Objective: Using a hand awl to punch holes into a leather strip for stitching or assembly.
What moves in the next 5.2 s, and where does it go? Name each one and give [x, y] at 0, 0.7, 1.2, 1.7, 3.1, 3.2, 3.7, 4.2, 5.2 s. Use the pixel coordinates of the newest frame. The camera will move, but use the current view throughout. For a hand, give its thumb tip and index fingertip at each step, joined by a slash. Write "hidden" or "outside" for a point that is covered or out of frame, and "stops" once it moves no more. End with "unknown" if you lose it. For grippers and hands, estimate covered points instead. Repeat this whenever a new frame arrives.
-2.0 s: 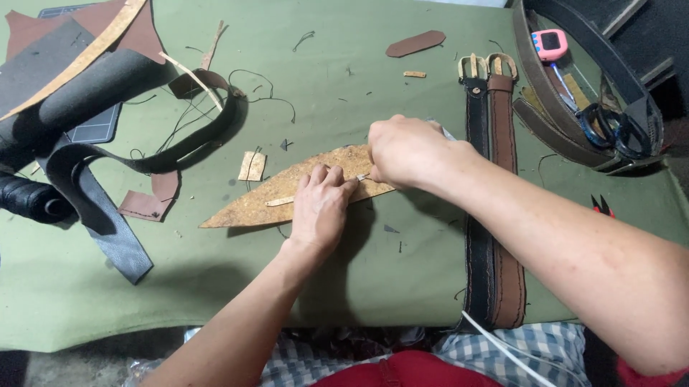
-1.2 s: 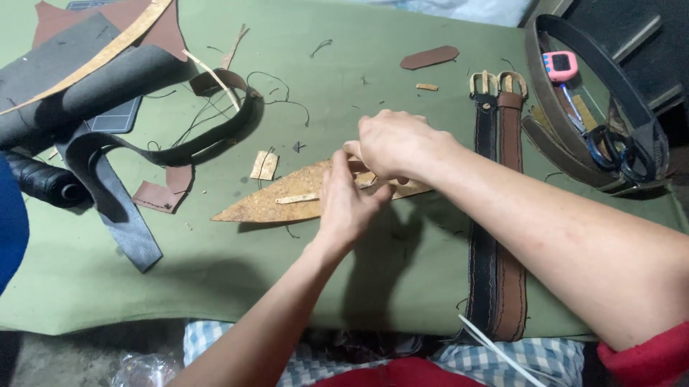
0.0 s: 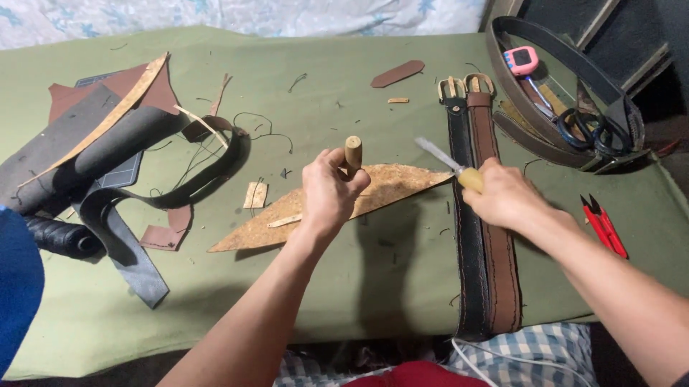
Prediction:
wooden-handled awl: [353, 156] [349, 155] [353, 160] [355, 168] [348, 153] [355, 155] [388, 185] [364, 166] [385, 153]
flat steel knife with yellow wooden handle: [463, 173] [436, 39] [413, 124] [388, 176] [469, 185] stops
short narrow leather strip: [293, 219] [292, 221] [293, 225] [293, 227] [340, 211] [346, 207] [299, 235] [299, 224] [302, 214]
leaf-shaped tan leather piece: [328, 204] [328, 204] [328, 204] [328, 204] [343, 214] [349, 210] [331, 180] [324, 197] [338, 192]
left hand: [359, 176]/[353, 176] [355, 177]/[344, 183] [360, 179]/[347, 186] [362, 186]/[350, 191] [362, 174]/[357, 166] [369, 176]/[366, 161] [369, 206]/[361, 177] [366, 213]/[362, 199] [368, 210]/[361, 198]
right hand: [470, 199]/[482, 186] [409, 71]/[428, 26] [403, 152]/[412, 122] [390, 206]/[396, 184] [363, 199]/[360, 184] [371, 190]/[365, 177] [371, 194]/[363, 181] [389, 150]/[382, 166] [369, 153]/[368, 175]

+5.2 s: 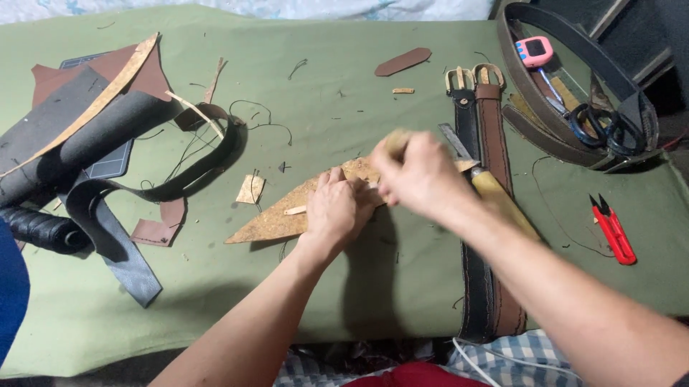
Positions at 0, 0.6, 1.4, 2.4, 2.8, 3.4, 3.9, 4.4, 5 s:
wooden-handled awl: [392, 151] [439, 111] [403, 154] [390, 162] [390, 163] [386, 155] [389, 159] [384, 158] [425, 152]
short narrow leather strip: [300, 210] [346, 96] [329, 55] [214, 182] [217, 179] [218, 204] [215, 210] [221, 208] [241, 199]
left hand: [369, 207]/[362, 193] [352, 124]/[343, 92] [331, 62]/[337, 58] [316, 97]/[334, 88] [314, 103]/[336, 94] [318, 96]/[341, 88] [318, 97]/[338, 87] [319, 96]/[343, 88] [348, 87]/[370, 83]
right hand: [374, 150]/[373, 174] [413, 140]/[405, 85] [398, 182]/[380, 125] [383, 177]/[380, 140] [399, 162]/[378, 159] [385, 157]/[379, 157] [393, 155]/[376, 163] [382, 160]/[385, 165] [453, 144]/[398, 153]

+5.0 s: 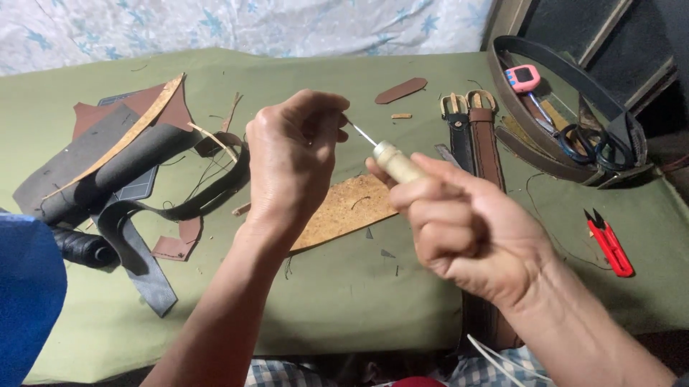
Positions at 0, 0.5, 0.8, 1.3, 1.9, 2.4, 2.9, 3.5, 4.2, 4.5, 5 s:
wooden-handled awl: [396, 164] [437, 175] [412, 183] [395, 202] [351, 203] [344, 179] [396, 177] [383, 175] [376, 106] [373, 105] [377, 146]
short narrow leather strip: [242, 209] [388, 107] [350, 116] [281, 188] [261, 191] [252, 187] [264, 185] [320, 100] [272, 175] [327, 126] [287, 234]
left hand: [331, 113]/[349, 109] [382, 106]/[394, 92] [358, 110]/[358, 116] [329, 127]/[333, 125] [296, 137]/[307, 135] [297, 121]/[310, 127] [330, 105]/[346, 109] [320, 107]/[331, 104] [311, 117]/[308, 115] [329, 124]/[328, 124] [325, 142]/[338, 143]
right hand: [420, 157]/[372, 166] [442, 172]/[433, 190] [419, 167]/[415, 194] [404, 188]/[371, 213] [356, 191]/[325, 217] [341, 185]/[334, 190] [380, 191]/[388, 162] [394, 156]/[347, 190] [341, 121]/[342, 129] [334, 116]/[354, 129] [359, 137]/[366, 144]

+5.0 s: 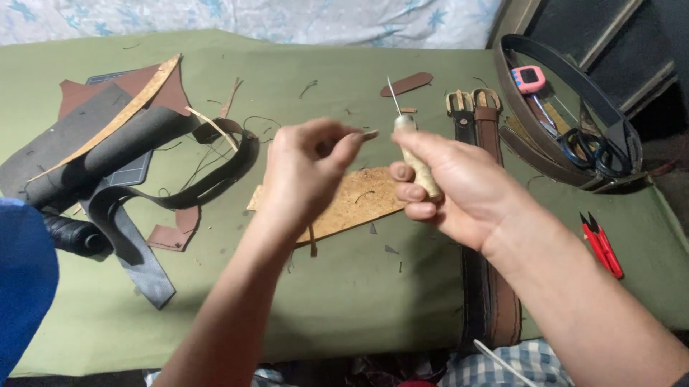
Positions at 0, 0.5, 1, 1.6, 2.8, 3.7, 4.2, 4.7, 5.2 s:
wooden-handled awl: [410, 145] [411, 186] [387, 190] [386, 196] hidden [351, 160] [355, 162] stops
flat steel knife with yellow wooden handle: [483, 199] [483, 199] [483, 199] [483, 199] [483, 199] [489, 105] [397, 142] [394, 141] [433, 88]
short narrow leather strip: [312, 231] [334, 237] [354, 202] [354, 203] hidden [329, 252] [333, 257] [335, 259] [339, 260]
left hand: [358, 137]/[368, 140] [356, 200]/[355, 199] [348, 209]/[353, 200] [351, 210]/[354, 203] [365, 186]/[335, 158] [362, 172]/[349, 182] [365, 174]/[355, 185] [367, 176]/[353, 188] [368, 177]/[356, 191]
right hand: [393, 134]/[398, 142] [414, 190]/[403, 176] [388, 196]/[378, 185] [389, 200]/[381, 188] [329, 167]/[348, 157] [480, 144]/[488, 100] [391, 174]/[397, 118] [396, 178]/[393, 124] [418, 130]/[432, 68]

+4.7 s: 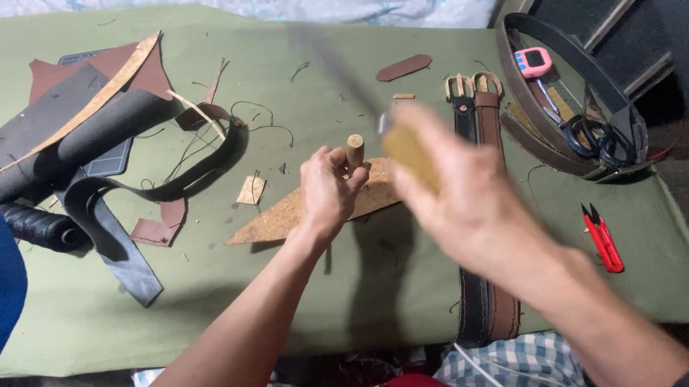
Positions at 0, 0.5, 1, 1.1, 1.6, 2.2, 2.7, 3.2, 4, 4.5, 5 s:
wooden-handled awl: [355, 154] [354, 156] [353, 158] [353, 159] [344, 155] [357, 203] [373, 213] [362, 197] [360, 170] [365, 171] [374, 167]
flat steel knife with yellow wooden handle: [394, 134] [442, 77] [492, 134] [519, 164] [515, 167] [526, 173] stops
short narrow leather strip: [328, 256] [333, 256] [334, 256] [333, 256] [316, 261] hidden hidden [318, 231] [310, 118] [311, 122] [236, 198]
leaf-shaped tan leather piece: [357, 193] [357, 193] [357, 193] [357, 193] [358, 186] [352, 184] [355, 198] [335, 207] stops
left hand: [362, 167]/[347, 181] [363, 168]/[350, 183] [363, 171]/[354, 184] [365, 169]/[354, 183] [361, 161]/[349, 177] [355, 219]/[356, 170] [350, 205]/[347, 198] [312, 161]/[316, 134] [301, 120]/[315, 112] [306, 122]/[317, 116] [308, 116]/[324, 116]
right hand: [395, 175]/[392, 114] [421, 123]/[439, 52] [474, 162]/[501, 123] [509, 186]/[527, 153] [514, 173]/[530, 141] [351, 213]/[360, 204] [382, 213]/[374, 219] [380, 224]/[364, 194] [377, 171]/[343, 186] [368, 183]/[369, 189] [388, 162]/[355, 182]

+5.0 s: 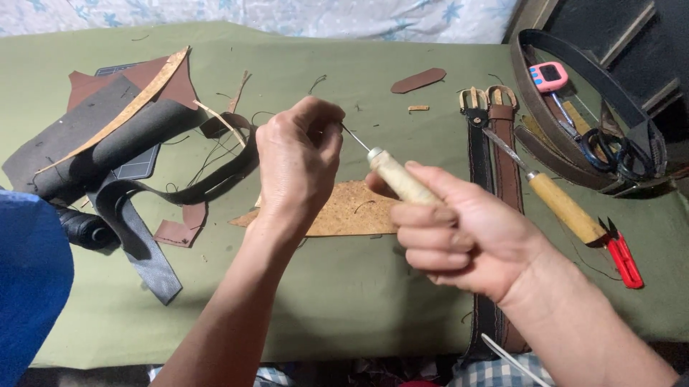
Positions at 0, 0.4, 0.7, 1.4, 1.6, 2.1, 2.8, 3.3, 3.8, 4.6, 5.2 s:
wooden-handled awl: [392, 172] [394, 161] [390, 172] [398, 176] [410, 167] [411, 168] [405, 174] [406, 177] [408, 174] [438, 146] [399, 105]
short narrow leather strip: [259, 200] [259, 201] [261, 202] [264, 197] [262, 201] [262, 201] [356, 126] [357, 131] [352, 117] [303, 196] [311, 204]
left hand: [330, 124]/[345, 124] [335, 109]/[347, 106] [336, 118]/[349, 117] [343, 133]/[357, 130] [344, 125]/[359, 123] [345, 126]/[361, 122] [352, 133]/[364, 115] [347, 135]/[367, 122] [342, 125]/[363, 109] [319, 125]/[324, 116] [356, 133]/[359, 137]
right hand: [405, 168]/[373, 186] [413, 156]/[373, 177] [389, 174]/[407, 211] [405, 173]/[381, 192] [423, 166]/[381, 168] [428, 167]/[392, 169] [403, 178]/[408, 204] [404, 180]/[410, 208] [413, 163]/[387, 189] [442, 131]/[410, 157] [368, 119]/[378, 128]

